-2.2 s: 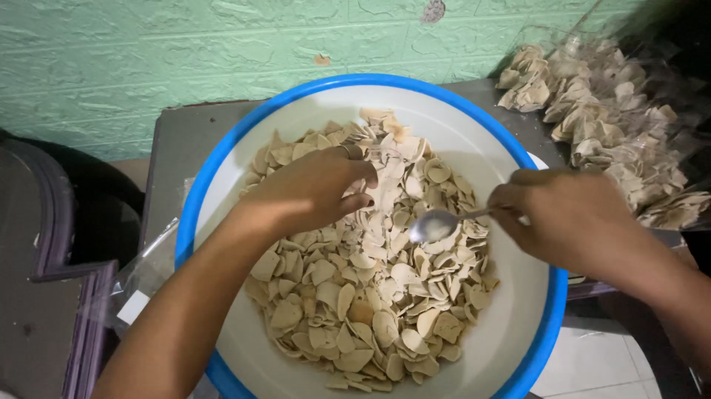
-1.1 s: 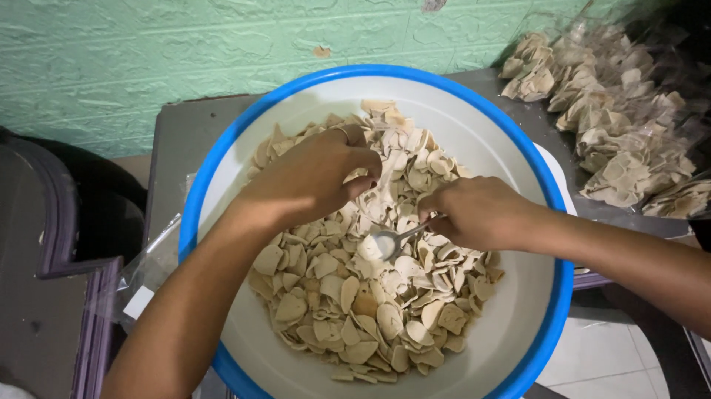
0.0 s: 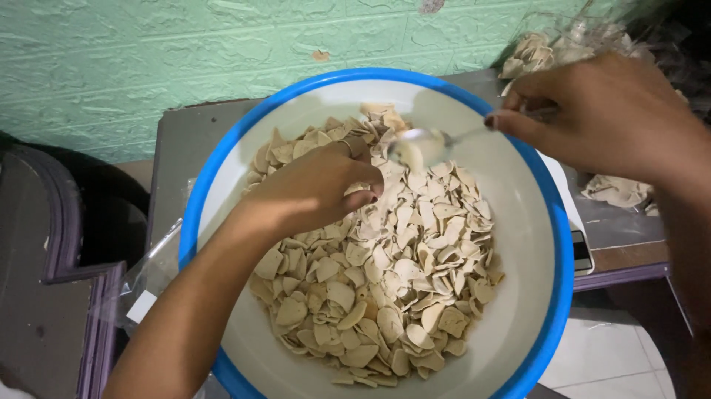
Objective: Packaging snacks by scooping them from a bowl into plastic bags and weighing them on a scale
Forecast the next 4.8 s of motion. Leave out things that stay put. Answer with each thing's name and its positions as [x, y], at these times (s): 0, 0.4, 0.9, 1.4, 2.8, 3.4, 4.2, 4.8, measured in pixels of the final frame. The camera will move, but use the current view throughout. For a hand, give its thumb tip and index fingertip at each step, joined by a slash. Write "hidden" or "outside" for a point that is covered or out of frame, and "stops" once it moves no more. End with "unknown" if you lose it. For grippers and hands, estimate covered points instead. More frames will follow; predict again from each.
metal spoon: [453, 140] [433, 135] [472, 112] [456, 205] [454, 258] [464, 238] [461, 210] [438, 266]
left hand: [373, 198]/[378, 195] [374, 200]/[377, 198] [365, 195]/[367, 199] [372, 182]/[374, 174] [364, 212]/[386, 190] [376, 235]/[388, 186] [380, 232]/[389, 193] [369, 194]/[377, 197]
right hand: [499, 121]/[518, 119] [462, 116]/[493, 115] [513, 106]/[539, 100] [471, 194]/[500, 188] [465, 244]/[469, 237] [496, 226]/[492, 221] [496, 198]/[500, 189] [457, 243]/[460, 240]

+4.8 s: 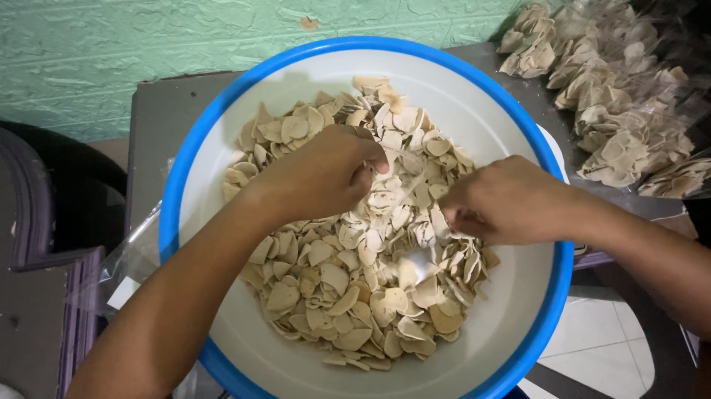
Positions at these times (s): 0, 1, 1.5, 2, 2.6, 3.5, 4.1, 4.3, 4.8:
metal spoon: [435, 250] [461, 266] [473, 228] [473, 152] [464, 152] [424, 155] [503, 83] [540, 122] [447, 198]
clear plastic bag of chips: [389, 188] [389, 191] [390, 189] [393, 194] [391, 193] [407, 157] [392, 110] [375, 88] [366, 89]
left hand: [366, 175]/[374, 179] [368, 185]/[370, 184] [378, 179]/[377, 183] [382, 181]/[389, 179] [376, 177]/[380, 180] [396, 141]/[403, 135] [407, 167]/[395, 108] [406, 147]/[380, 67] [408, 141]/[394, 95]
right hand: [455, 227]/[458, 224] [467, 258]/[471, 253] [505, 216]/[496, 212] [513, 138]/[529, 129] [506, 137]/[526, 135] [445, 158]/[441, 146] [508, 113]/[508, 90] [535, 155]/[508, 163] [480, 210]/[480, 207]

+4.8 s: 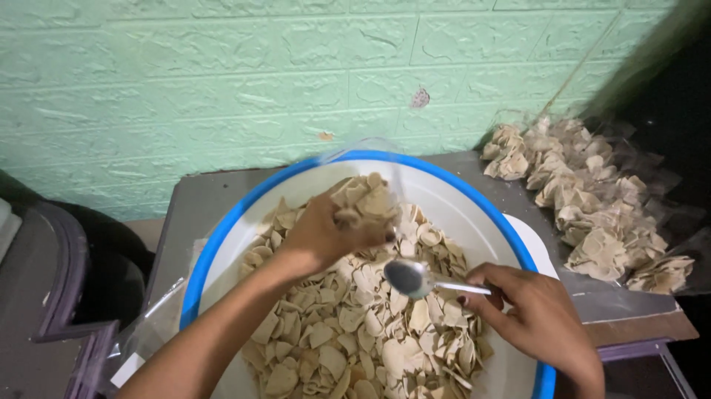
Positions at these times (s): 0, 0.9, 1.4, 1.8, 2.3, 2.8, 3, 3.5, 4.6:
metal spoon: [435, 284] [458, 235] [469, 153] [679, 170] [538, 193] [567, 187] [562, 189] [562, 195] [401, 158]
clear plastic bag of chips: [364, 194] [383, 211] [421, 216] [590, 207] [522, 242] [520, 245] [520, 245] [520, 245] [375, 194]
left hand: [396, 236]/[387, 199] [404, 257]/[393, 192] [402, 285]/[399, 189] [379, 249]/[385, 208] [368, 236]/[377, 215] [361, 234]/[366, 211] [362, 235]/[367, 211] [360, 236]/[365, 214] [385, 248]/[367, 170]
right hand: [465, 296]/[466, 293] [442, 276]/[484, 268] [454, 210]/[453, 208] [631, 199]/[630, 209] [530, 223]/[526, 234] [579, 208]/[550, 215] [579, 219]/[560, 222] [561, 222]/[567, 232] [404, 193]/[413, 191]

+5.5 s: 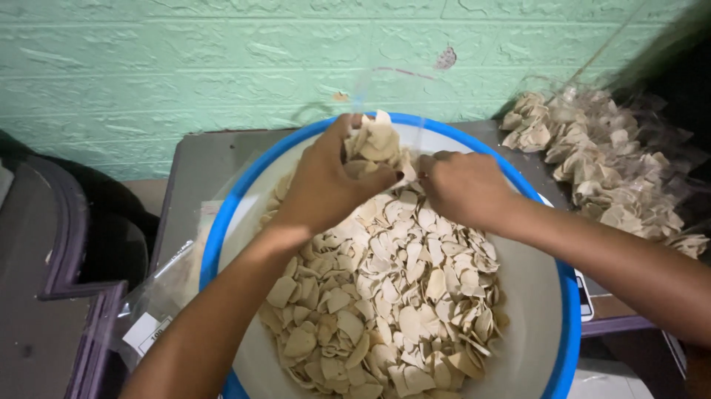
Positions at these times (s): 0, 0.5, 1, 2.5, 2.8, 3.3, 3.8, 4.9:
metal spoon: hidden hidden [408, 219] [437, 169] [462, 105] [443, 135] [697, 118] [574, 180]
clear plastic bag of chips: [383, 135] [384, 137] [379, 140] [401, 181] [402, 166] [416, 177] [606, 155] [537, 216]
left hand: [398, 171]/[382, 134] [403, 181]/[383, 131] [405, 185]/[388, 127] [403, 222]/[399, 173] [407, 210]/[401, 165] [432, 223]/[425, 155] [402, 210]/[406, 149] [392, 211]/[399, 170]
right hand: [423, 177]/[432, 177] [387, 197]/[376, 181] [437, 213]/[437, 210] [484, 168]/[477, 161] [506, 138]/[510, 125] [441, 171]/[441, 167] [648, 154]/[654, 150] [571, 202]/[561, 203]

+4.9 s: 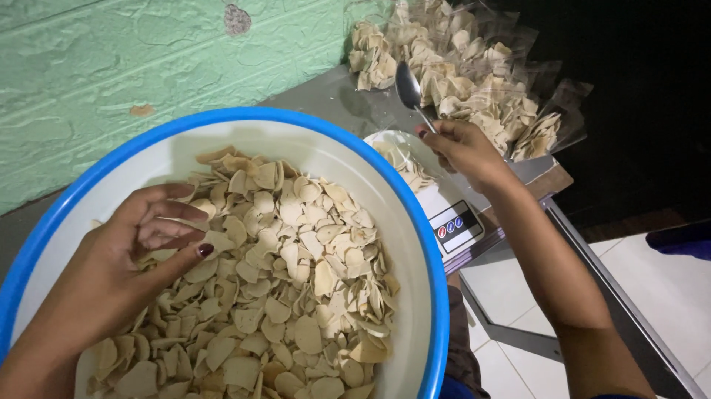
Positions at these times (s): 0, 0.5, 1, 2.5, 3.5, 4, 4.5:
metal spoon: [420, 111] [423, 107] [405, 124] [415, 39] [325, 367] [323, 344] [325, 355]
clear plastic bag of chips: [400, 163] [400, 163] [403, 164] [390, 71] [360, 99] stops
left hand: [204, 250]/[197, 196] [202, 253]/[201, 199] [201, 253]/[199, 201] [198, 263]/[195, 201] outside unknown
right hand: [425, 136]/[418, 140] [432, 131]/[428, 139] [401, 146]/[412, 136] [415, 64]/[420, 73] [352, 360]/[334, 320] [382, 309]/[338, 310] [351, 331]/[333, 318]

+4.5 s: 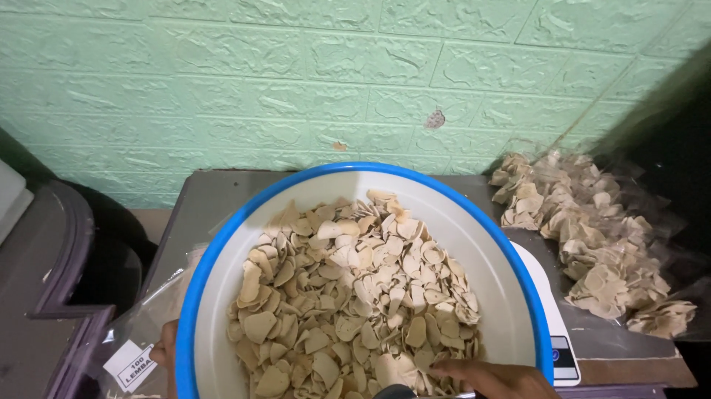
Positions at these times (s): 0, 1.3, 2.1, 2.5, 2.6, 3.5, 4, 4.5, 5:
metal spoon: [413, 395] [525, 162] [424, 189] [438, 197] [433, 199] [463, 183] [477, 174] [472, 169] [406, 202]
empty clear plastic bag: hidden [431, 189] [407, 238] [406, 242] [405, 240] [404, 245] [416, 221] [404, 212] [394, 240]
left hand: [208, 368]/[215, 364] [363, 183]/[378, 178] [372, 258]/[390, 214] [380, 264]/[397, 215] [382, 264]/[397, 217] [370, 242]/[371, 209] [397, 275]/[386, 209] [386, 268]/[368, 176] [387, 256]/[397, 233]
right hand: [445, 386]/[432, 366] [485, 207]/[474, 207] [438, 237]/[445, 240] [430, 240]/[456, 229] [422, 246]/[447, 235] [431, 241]/[435, 197] [438, 226]/[450, 179] [437, 216]/[451, 175] [404, 248]/[407, 208]

